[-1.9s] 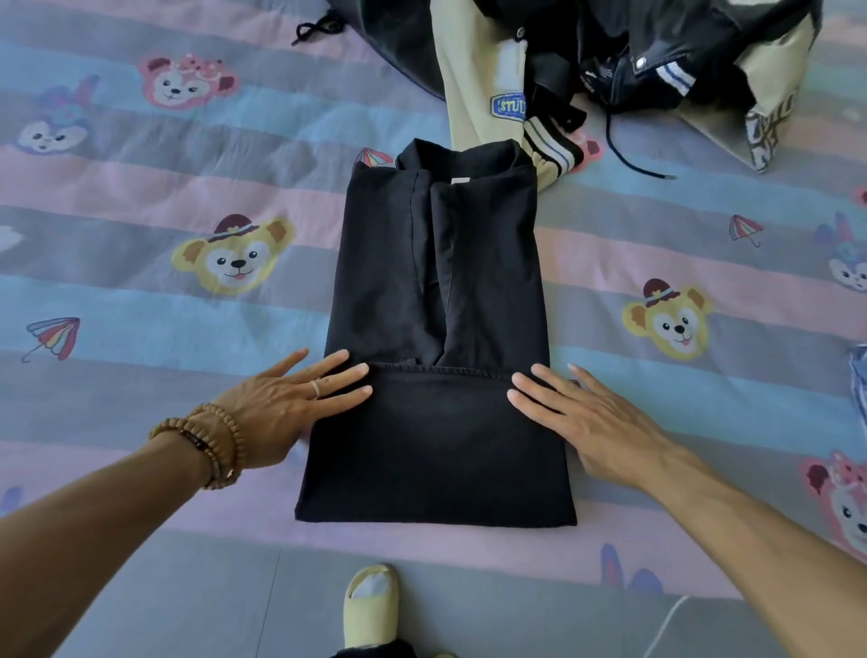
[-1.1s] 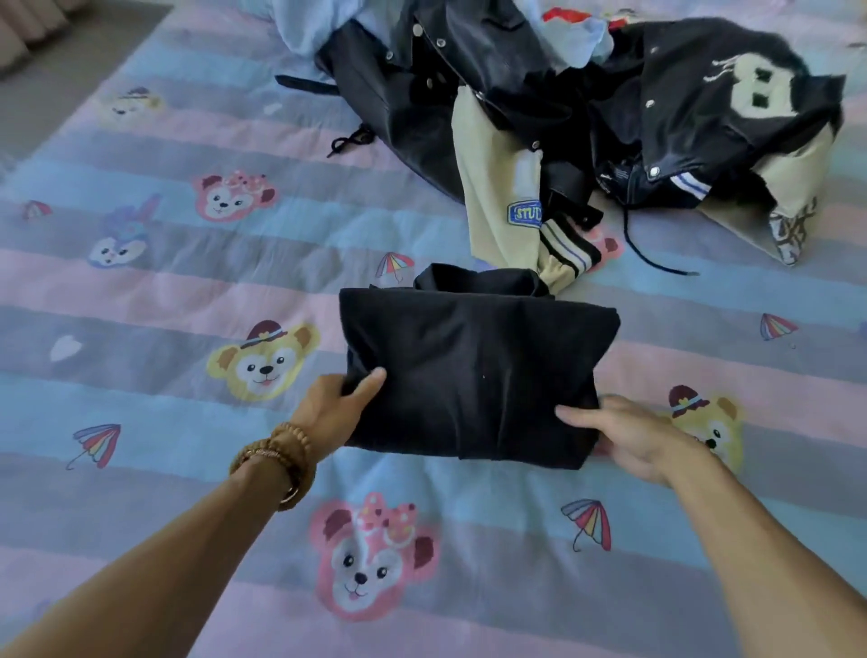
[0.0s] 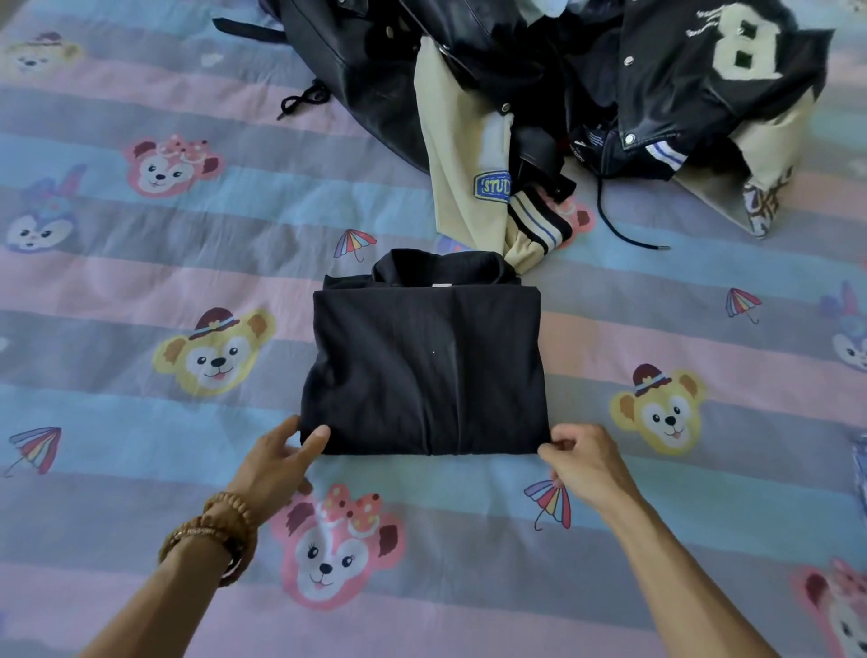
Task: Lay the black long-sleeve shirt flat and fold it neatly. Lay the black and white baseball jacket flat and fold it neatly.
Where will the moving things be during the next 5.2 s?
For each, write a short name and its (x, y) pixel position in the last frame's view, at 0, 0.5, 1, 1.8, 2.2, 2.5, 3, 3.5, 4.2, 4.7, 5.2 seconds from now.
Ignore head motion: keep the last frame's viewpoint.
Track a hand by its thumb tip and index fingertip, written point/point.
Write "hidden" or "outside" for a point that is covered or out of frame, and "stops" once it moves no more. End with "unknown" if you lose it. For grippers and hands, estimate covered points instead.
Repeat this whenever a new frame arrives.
black long-sleeve shirt: (427, 364) (429, 390) (432, 373) (433, 353) (437, 365) (674, 420) outside outside outside stops
black and white baseball jacket: (576, 88) (576, 88) (576, 88) (576, 88) (576, 88) (576, 88) (576, 88) (576, 88) (576, 88) (576, 88) (579, 137)
left hand: (330, 426)/(327, 437) (316, 446)/(317, 471) (332, 332)/(333, 363) (365, 359)/(332, 319) (367, 334)/(356, 356) (545, 321)/(534, 329) outside outside outside/(774, 342) (340, 214)/(342, 163) (382, 258)/(374, 221)
right hand: (550, 454)/(559, 464) (571, 463)/(587, 480) (531, 330)/(547, 367) (535, 348)/(559, 326) (499, 369)/(507, 379) (711, 437)/(694, 424) outside outside outside (476, 172)/(491, 125) (500, 78)/(504, 81)

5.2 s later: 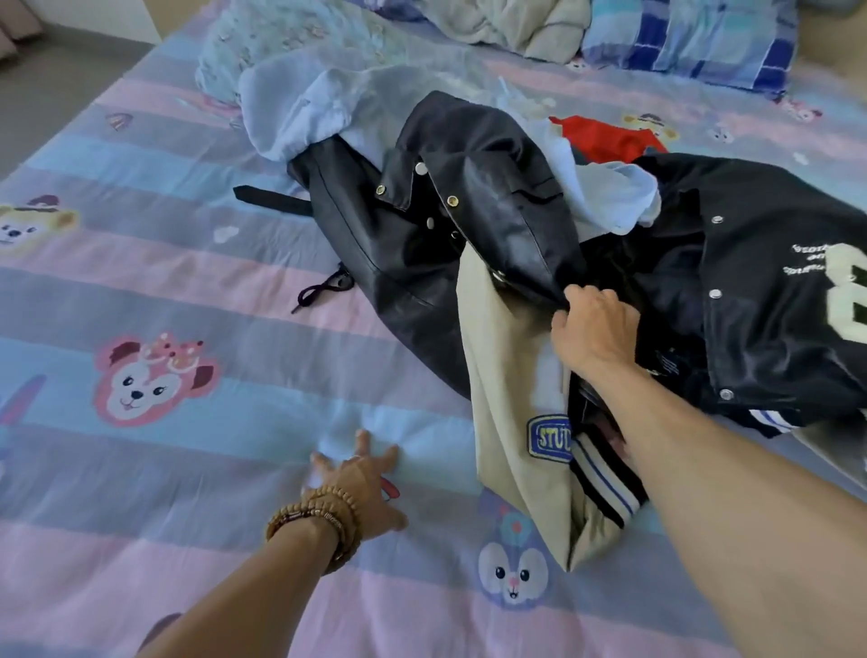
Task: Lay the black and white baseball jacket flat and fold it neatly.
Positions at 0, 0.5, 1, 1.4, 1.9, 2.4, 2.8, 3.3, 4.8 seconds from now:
black and white baseball jacket: (623, 305) (597, 360) (608, 420) (678, 542) outside outside hidden hidden hidden
left hand: (406, 515)/(397, 443) (454, 461)/(457, 460) outside unknown
right hand: (565, 306)/(569, 309) (466, 629)/(495, 622) outside unknown

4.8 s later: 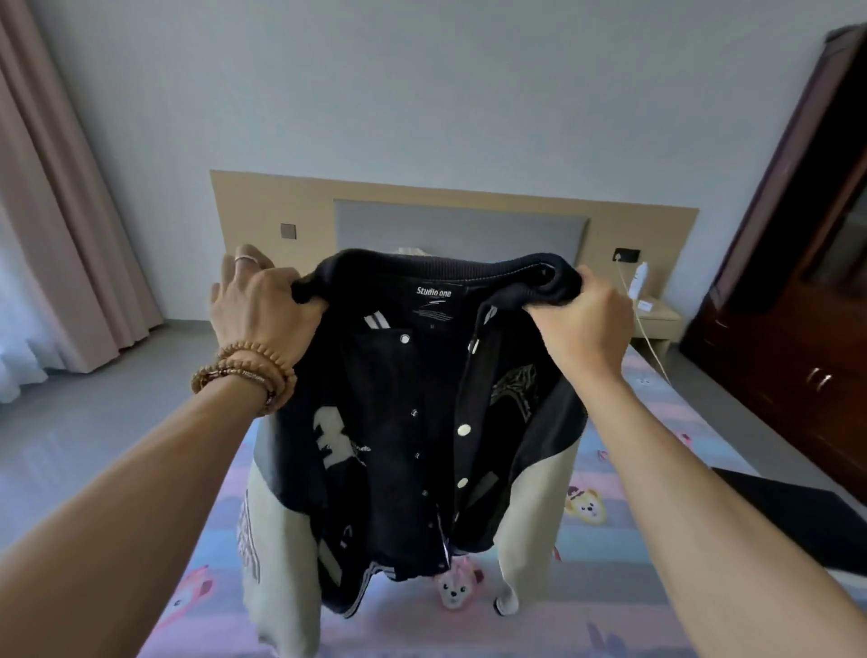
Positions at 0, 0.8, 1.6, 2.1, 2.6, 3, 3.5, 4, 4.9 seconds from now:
black and white baseball jacket: (420, 434) (382, 445) (366, 485) (368, 508) (332, 476) (347, 508) (364, 522) (416, 467) (396, 475)
left hand: (319, 287)/(301, 304) (355, 371)/(344, 362) (288, 456)/(285, 461) (290, 504)/(281, 510) (197, 486)/(179, 492) (261, 473)/(262, 468) (443, 505)/(442, 483) (498, 451)/(500, 444) (390, 440)/(391, 426)
right hand: (528, 291)/(561, 298) (421, 369)/(439, 358) (342, 441)/(338, 447) (312, 469)/(300, 469) (283, 447)/(278, 450) (332, 465)/(348, 446) (469, 517)/(499, 534) (545, 445)/(558, 445) (440, 433)/(443, 418)

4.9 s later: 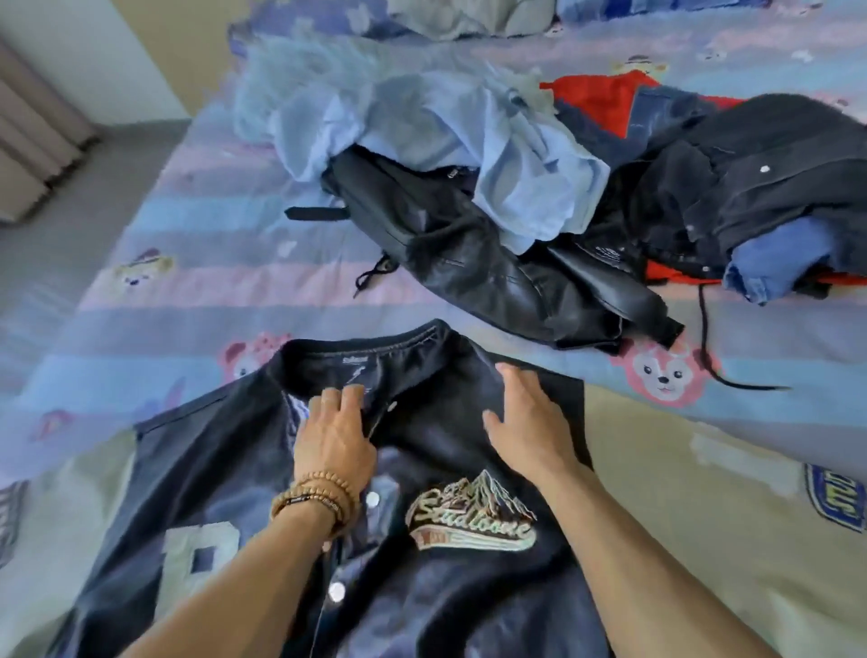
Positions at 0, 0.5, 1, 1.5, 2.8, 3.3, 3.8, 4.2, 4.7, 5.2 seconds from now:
black and white baseball jacket: (352, 570) (355, 521) (365, 512) (307, 640) outside outside (237, 568) (236, 506) (324, 459) (358, 450)
left hand: (355, 432)/(361, 386) (284, 336)/(288, 324) (367, 375)/(333, 335) outside outside (18, 617)/(45, 635) outside (41, 420)/(53, 408) (193, 347)/(186, 346) (234, 345)/(237, 341)
right hand: (487, 408)/(495, 360) (406, 320)/(452, 299) (407, 402)/(439, 353) outside outside outside/(172, 604) (140, 517)/(181, 461) (144, 417)/(180, 380) (277, 323)/(289, 298) (340, 278)/(351, 275)

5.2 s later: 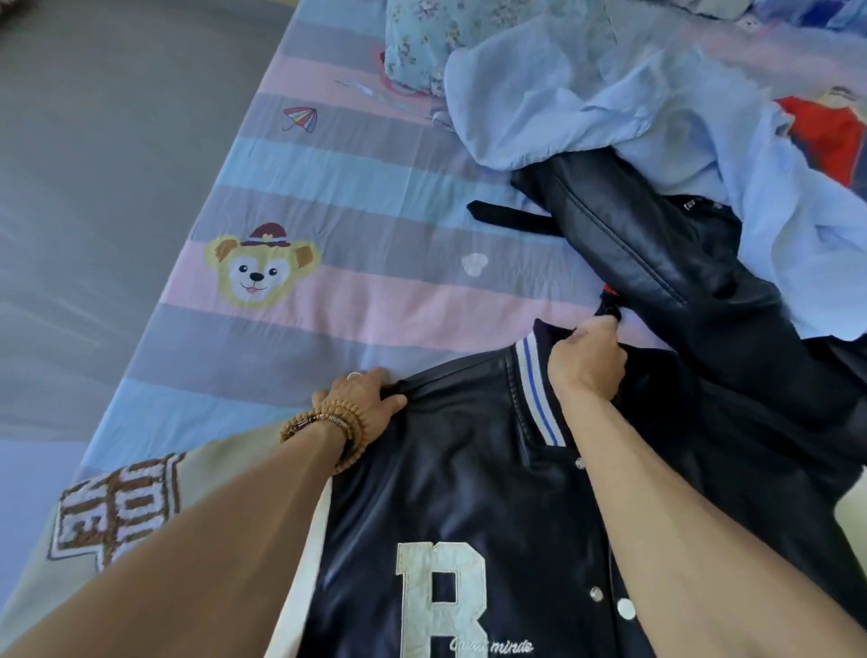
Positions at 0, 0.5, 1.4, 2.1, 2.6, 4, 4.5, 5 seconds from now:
black and white baseball jacket: (596, 570) (577, 646) outside outside outside (717, 641) outside outside
left hand: (401, 392)/(389, 379) (282, 452)/(225, 448) outside/(287, 620) outside outside/(304, 645) (781, 485)/(733, 394) outside/(845, 523) outside
right hand: (581, 337)/(586, 331) (392, 437)/(432, 388) outside outside outside outside outside outside

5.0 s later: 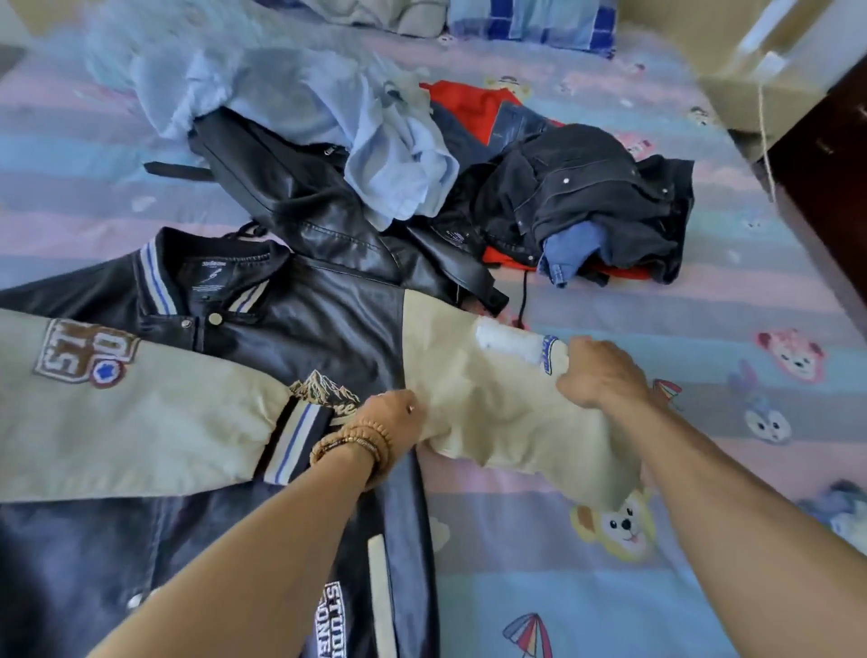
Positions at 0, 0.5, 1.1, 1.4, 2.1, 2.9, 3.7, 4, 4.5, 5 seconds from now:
black and white baseball jacket: (190, 488) (138, 525) (141, 510) (188, 501) (205, 485) (126, 532) (64, 581) (62, 633) (179, 572) (162, 533)
left hand: (422, 408)/(420, 417) (170, 454)/(107, 443) (303, 462)/(291, 388) (365, 473)/(325, 390) (383, 470)/(345, 391) (198, 452)/(186, 423) outside outside outside (129, 541)/outside
right hand: (572, 379)/(571, 365) (293, 412)/(298, 408) (354, 387)/(388, 368) (398, 386)/(411, 390) (404, 314)/(413, 321) (287, 365)/(284, 347) outside (5, 413)/outside (118, 429)/(135, 407) (56, 432)/(48, 389)

